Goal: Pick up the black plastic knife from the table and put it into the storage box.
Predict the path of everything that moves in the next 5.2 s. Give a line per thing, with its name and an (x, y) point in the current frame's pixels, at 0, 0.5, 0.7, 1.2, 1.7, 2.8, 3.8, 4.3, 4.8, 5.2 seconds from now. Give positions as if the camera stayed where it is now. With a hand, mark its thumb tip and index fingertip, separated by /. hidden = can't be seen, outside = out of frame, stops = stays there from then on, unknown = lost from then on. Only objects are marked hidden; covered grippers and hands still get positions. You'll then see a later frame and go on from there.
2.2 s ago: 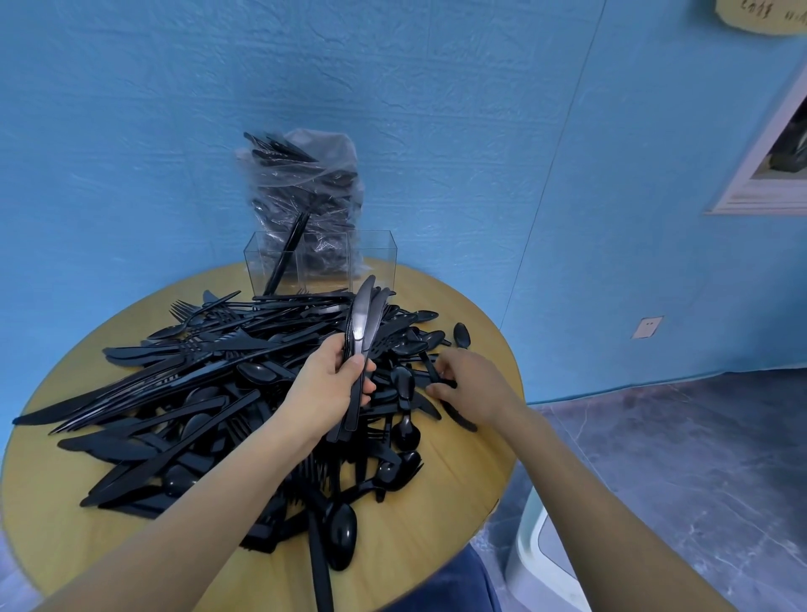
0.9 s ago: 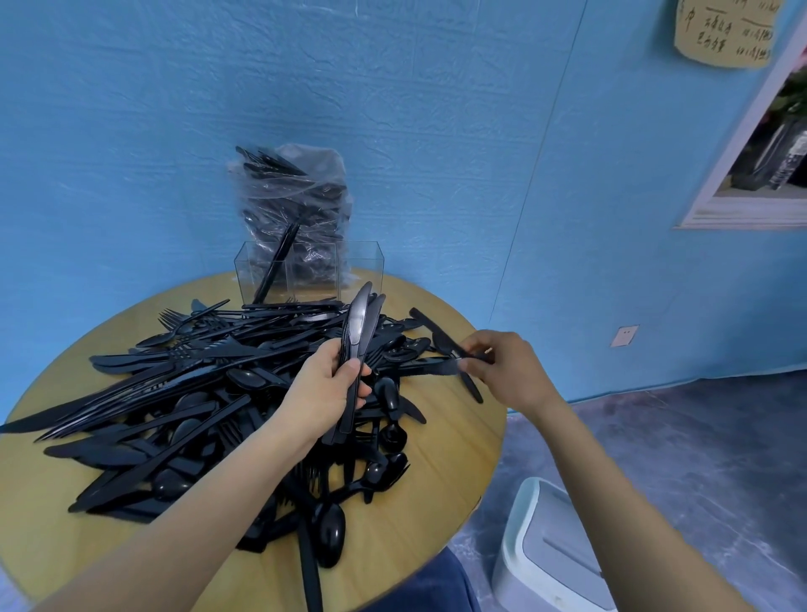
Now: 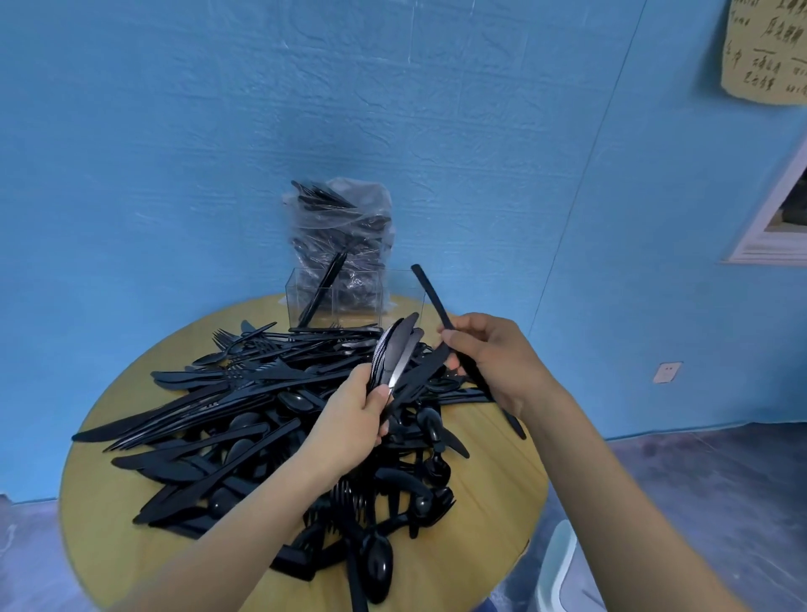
bunch of black plastic knives: (385, 372) (398, 379) (398, 379) (359, 368) (339, 341) (342, 294) (338, 249) (317, 284) (323, 285) (323, 285)
black plastic knife: (422, 371) (408, 383) hidden hidden hidden hidden hidden hidden hidden hidden
black plastic knife: (464, 353) (452, 344) (442, 340) (466, 339) (420, 330) hidden hidden hidden hidden hidden
left hand: (384, 380)/(393, 383) (392, 389)/(410, 384) (392, 386)/(412, 383) (357, 375)/(372, 383) (337, 347)/(353, 350) (344, 314)/(355, 310) (296, 288)/(300, 284) (293, 293)/(300, 279) (335, 340)/(338, 322) (331, 351)/(334, 337)
right hand: (441, 334)/(436, 337) (436, 332)/(438, 340) (429, 327)/(431, 334) (454, 326)/(467, 319) (419, 315)/(419, 329) (325, 288)/(338, 262) (354, 226)/(363, 225) (319, 246)/(334, 246) (387, 336)/(382, 321) (380, 348)/(364, 332)

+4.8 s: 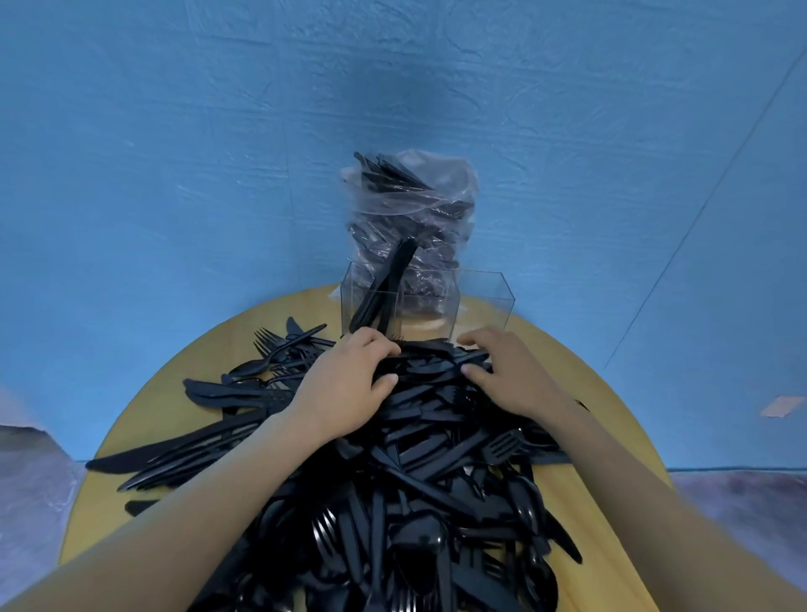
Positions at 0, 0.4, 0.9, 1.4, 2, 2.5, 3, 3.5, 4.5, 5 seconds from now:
bunch of black plastic knives: hidden hidden hidden (433, 313) (431, 343) (447, 363) (438, 362) (426, 397) (338, 351) (336, 338)
left hand: (399, 365)/(403, 339) (393, 377)/(396, 355) (416, 370)/(413, 364) (395, 322)/(386, 341) (415, 343)/(434, 351) (436, 349)/(466, 361) (432, 368)/(459, 378) (419, 409)/(442, 430) (332, 355)/(358, 362) (329, 348)/(359, 352)
right hand: (462, 361)/(455, 338) (452, 374)/(431, 350) (465, 353)/(441, 344) (506, 305)/(499, 305) (480, 300)/(497, 296) (473, 329)/(490, 322) (457, 340)/(441, 343) (436, 366)/(431, 379) (394, 361)/(394, 344) (433, 321)/(435, 335)

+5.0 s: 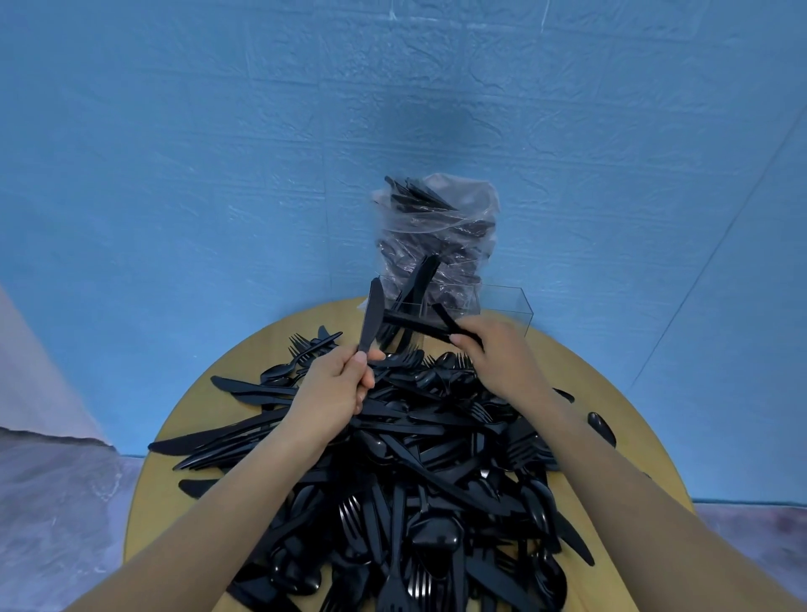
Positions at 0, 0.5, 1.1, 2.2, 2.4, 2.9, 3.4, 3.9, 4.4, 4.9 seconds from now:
bunch of black plastic knives: (364, 343) (351, 326) (406, 383) (417, 378) (423, 384) (431, 383) (442, 389) (438, 384) (439, 393) (452, 384)
black plastic knife: (469, 339) (466, 338) hidden (509, 372) (508, 372) (505, 376) (515, 373) (526, 378) (553, 380) (535, 369)
left hand: (358, 351)/(385, 356) (344, 328)/(373, 334) (400, 384)/(408, 409) (409, 382)/(420, 404) (413, 385)/(434, 402) (427, 388)/(429, 406) (437, 393)/(450, 408) (441, 395)/(445, 411) (438, 399)/(453, 414) (449, 387)/(473, 408)
right hand: (453, 330)/(455, 344) (455, 343)/(454, 346) (447, 404)/(453, 397) (467, 340)/(475, 353) (461, 342)/(475, 348) (451, 343)/(477, 357) (445, 346)/(475, 350) (479, 336)/(481, 352) (501, 345)/(508, 354) (481, 328)/(489, 340)

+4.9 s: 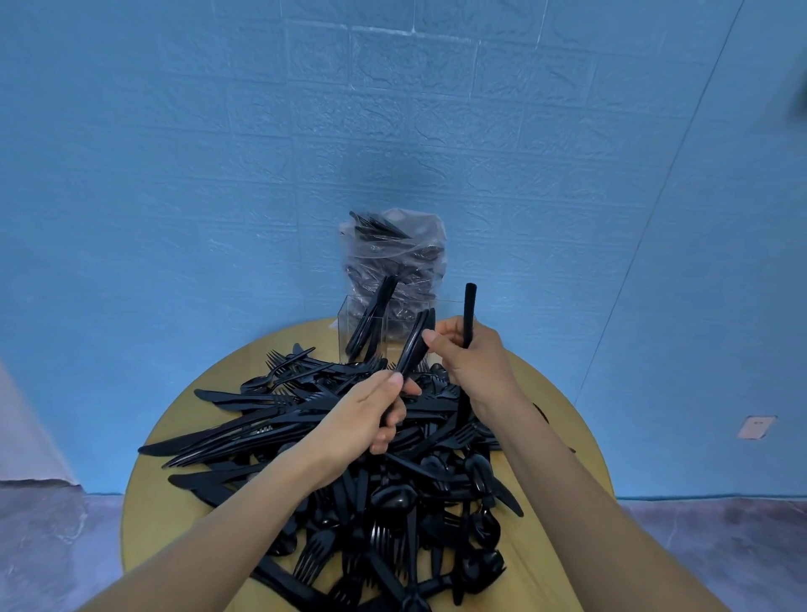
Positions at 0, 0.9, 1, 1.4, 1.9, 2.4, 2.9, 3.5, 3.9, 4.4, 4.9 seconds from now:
bunch of black plastic knives: (402, 372) (378, 366) (378, 366) (376, 369) (385, 379) (399, 394) (399, 404) (341, 392) (340, 388) (346, 371) (345, 360)
black plastic knife: (465, 357) (390, 394) (386, 395) (376, 399) hidden hidden hidden hidden hidden hidden hidden
black plastic knife: hidden hidden hidden hidden hidden hidden hidden (400, 407) (405, 396) (431, 365) (438, 394)
left hand: (398, 373)/(420, 392) (383, 369)/(396, 391) (380, 364)/(400, 388) (382, 366)/(404, 379) (391, 380)/(400, 400) (401, 387)/(421, 416) (401, 407)/(414, 419) (340, 393)/(361, 391) (341, 391)/(359, 388) (348, 375)/(366, 377) (345, 365)/(359, 381)
right hand: (424, 328)/(430, 336) (389, 369)/(383, 349) (388, 372)/(383, 348) (414, 410)/(388, 356) (421, 343)/(426, 325) (420, 355)/(432, 324) (412, 366)/(414, 342) (415, 417)/(415, 388) (429, 396)/(418, 388) (452, 369)/(434, 362) (453, 389)/(451, 384)

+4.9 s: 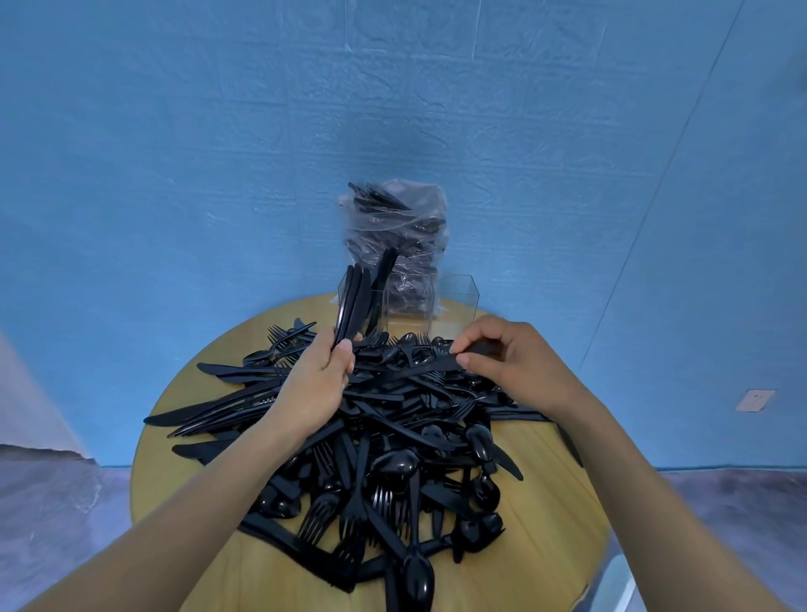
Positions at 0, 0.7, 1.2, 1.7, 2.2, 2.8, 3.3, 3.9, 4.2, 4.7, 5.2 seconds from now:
bunch of black plastic knives: (345, 331) (381, 382) (347, 384) (272, 390) (274, 379) (326, 334) (346, 334) (365, 321) (388, 330) (387, 314) (387, 263)
black plastic knife: (439, 363) (396, 379) hidden hidden hidden hidden hidden hidden hidden hidden hidden
left hand: (345, 335)/(360, 351) (377, 389)/(401, 392) (340, 394)/(362, 400) (264, 397)/(291, 396) (266, 383)/(290, 390) (318, 334)/(333, 345) (348, 332)/(356, 340) (374, 343)/(377, 346) (390, 355)/(392, 327) (384, 336)/(382, 319) (381, 276)/(377, 253)
right hand: (454, 358)/(452, 353) (413, 348)/(418, 306) (363, 357)/(365, 311) (341, 386)/(346, 355) (357, 337)/(352, 336) (334, 344)/(339, 364) (355, 329)/(349, 360) (358, 299)/(352, 299) (408, 247)/(391, 266) (368, 264)/(393, 288) (406, 237)/(407, 244)

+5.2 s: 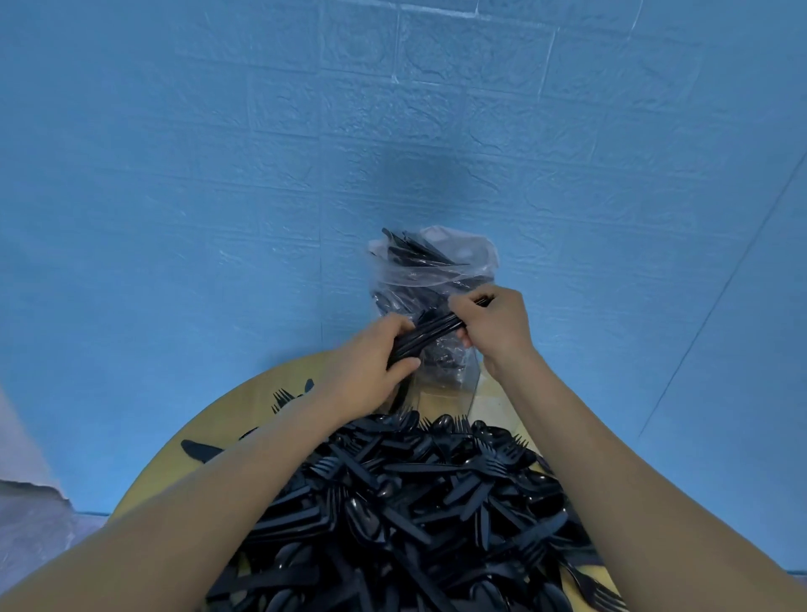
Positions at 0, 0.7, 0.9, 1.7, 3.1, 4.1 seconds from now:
bunch of black plastic knives: (426, 332) (399, 351) (389, 355) (400, 357) stops
left hand: (420, 352)/(415, 321) (370, 371)/(383, 351) (366, 373)/(382, 347) (343, 528)/(351, 490) outside outside
right hand: (452, 303)/(454, 313) (408, 303)/(416, 310) (395, 314)/(406, 316) (457, 474)/(448, 467) outside outside

